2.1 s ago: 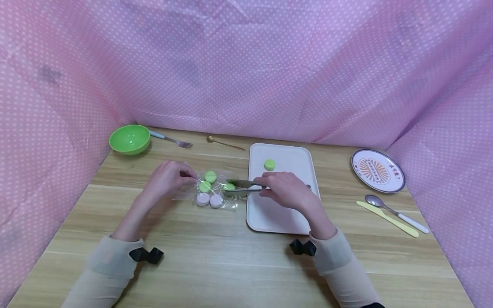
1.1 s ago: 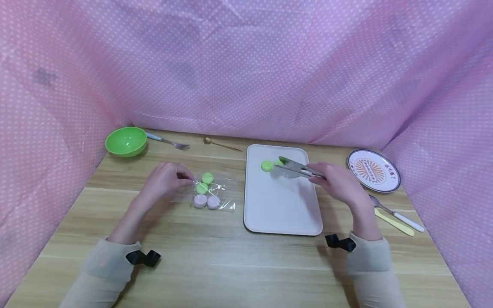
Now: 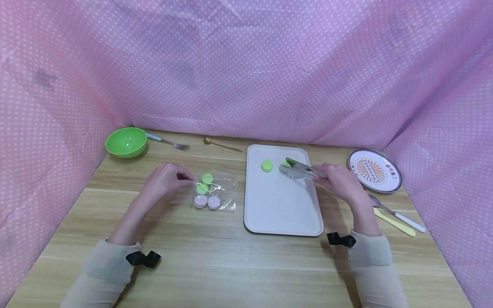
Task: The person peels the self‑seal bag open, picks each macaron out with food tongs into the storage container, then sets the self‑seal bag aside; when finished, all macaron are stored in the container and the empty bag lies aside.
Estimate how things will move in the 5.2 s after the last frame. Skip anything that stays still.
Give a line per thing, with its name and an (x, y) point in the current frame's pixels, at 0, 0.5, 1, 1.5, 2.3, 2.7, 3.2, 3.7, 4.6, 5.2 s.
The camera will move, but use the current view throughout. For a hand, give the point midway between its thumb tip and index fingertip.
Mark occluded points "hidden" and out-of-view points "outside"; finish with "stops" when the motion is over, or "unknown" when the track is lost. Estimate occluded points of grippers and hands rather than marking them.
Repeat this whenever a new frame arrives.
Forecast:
metal food tongs: (310, 171) (309, 171) (284, 177) (255, 188) (241, 197) (238, 199) (241, 195) (246, 193) (262, 184) (297, 178)
pink macaron: (213, 203) (213, 203) (213, 203) (213, 203) (213, 203) (211, 204) (215, 198) (220, 195) (235, 184) (271, 176)
right hand: (313, 174) (313, 174) (287, 182) (258, 193) (246, 204) (246, 207) (249, 202) (251, 199) (267, 190) (301, 183)

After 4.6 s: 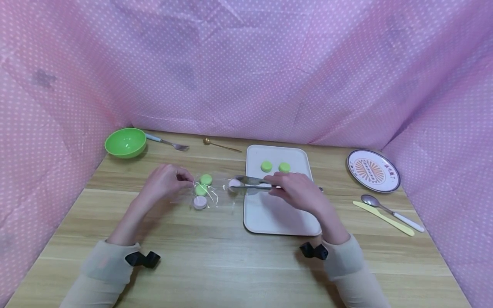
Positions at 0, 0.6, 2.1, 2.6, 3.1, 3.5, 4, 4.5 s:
metal food tongs: (261, 184) (297, 178) (295, 181) (295, 179) (262, 186) (248, 189) (239, 184) (236, 179)
pink macaron: (234, 185) (270, 176) (267, 180) (265, 182) hidden hidden hidden hidden
right hand: (266, 191) (300, 183) (296, 186) (296, 185) (265, 191) (251, 193) (244, 191) (239, 187)

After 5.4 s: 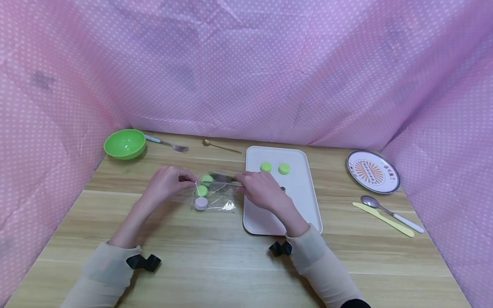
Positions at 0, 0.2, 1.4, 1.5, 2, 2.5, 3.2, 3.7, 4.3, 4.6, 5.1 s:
metal food tongs: (235, 181) (235, 180) (238, 182) (240, 183) (241, 183) (248, 183) (312, 181) (311, 185) stops
green macaron: (207, 181) (207, 180) (212, 183) (214, 184) (215, 184) (223, 183) (286, 173) (286, 179) stops
right hand: (236, 189) (236, 189) (241, 190) (242, 191) (244, 191) (252, 189) (316, 187) (315, 191) stops

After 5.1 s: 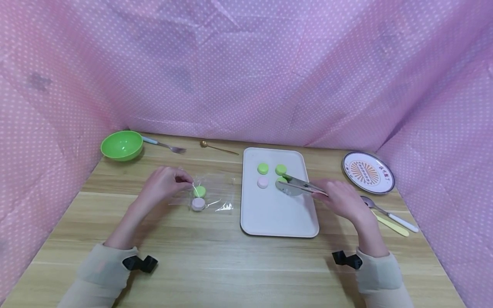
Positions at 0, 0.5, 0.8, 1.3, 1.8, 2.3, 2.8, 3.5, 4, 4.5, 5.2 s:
metal food tongs: (307, 187) (305, 181) (269, 180) (238, 189) (228, 187) (228, 188) (234, 187) (232, 187) (233, 187) (268, 181) (295, 197)
green macaron: (200, 192) (200, 192) (200, 192) (200, 192) (200, 192) (203, 189) (209, 188) (208, 187) (208, 188) (243, 179) (265, 196)
right hand: (311, 193) (306, 186) (271, 185) (243, 193) (231, 191) (232, 191) (238, 193) (236, 192) (237, 192) (272, 186) (297, 203)

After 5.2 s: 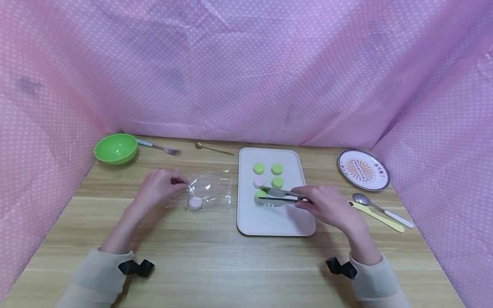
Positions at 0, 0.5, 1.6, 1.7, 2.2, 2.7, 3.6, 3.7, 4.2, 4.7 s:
metal food tongs: (290, 197) (289, 199) (289, 199) (289, 199) (288, 199) (270, 188) (222, 197) (221, 197) (220, 199) (224, 196)
right hand: (292, 202) (291, 204) (290, 205) (290, 205) (291, 205) (274, 194) (231, 203) stops

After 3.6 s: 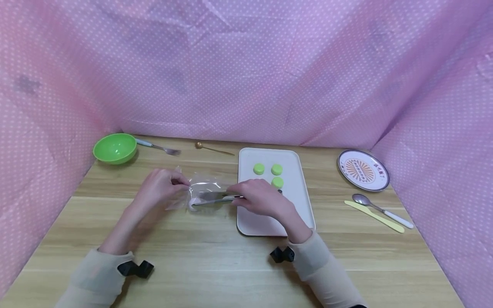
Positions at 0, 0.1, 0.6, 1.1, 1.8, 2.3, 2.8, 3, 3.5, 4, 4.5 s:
metal food tongs: (223, 198) (221, 198) (220, 199) (224, 197) (223, 197) (221, 198) (224, 196) (233, 192) (296, 187) (307, 195) (306, 199)
pink macaron: (195, 204) (195, 204) (194, 204) (198, 201) (198, 202) (197, 203) (200, 199) (207, 195) (267, 185) (280, 193) (278, 198)
right hand: (231, 203) (229, 204) (228, 206) (231, 205) (232, 206) (230, 206) (233, 204) (240, 198) (300, 192) (315, 202) (312, 203)

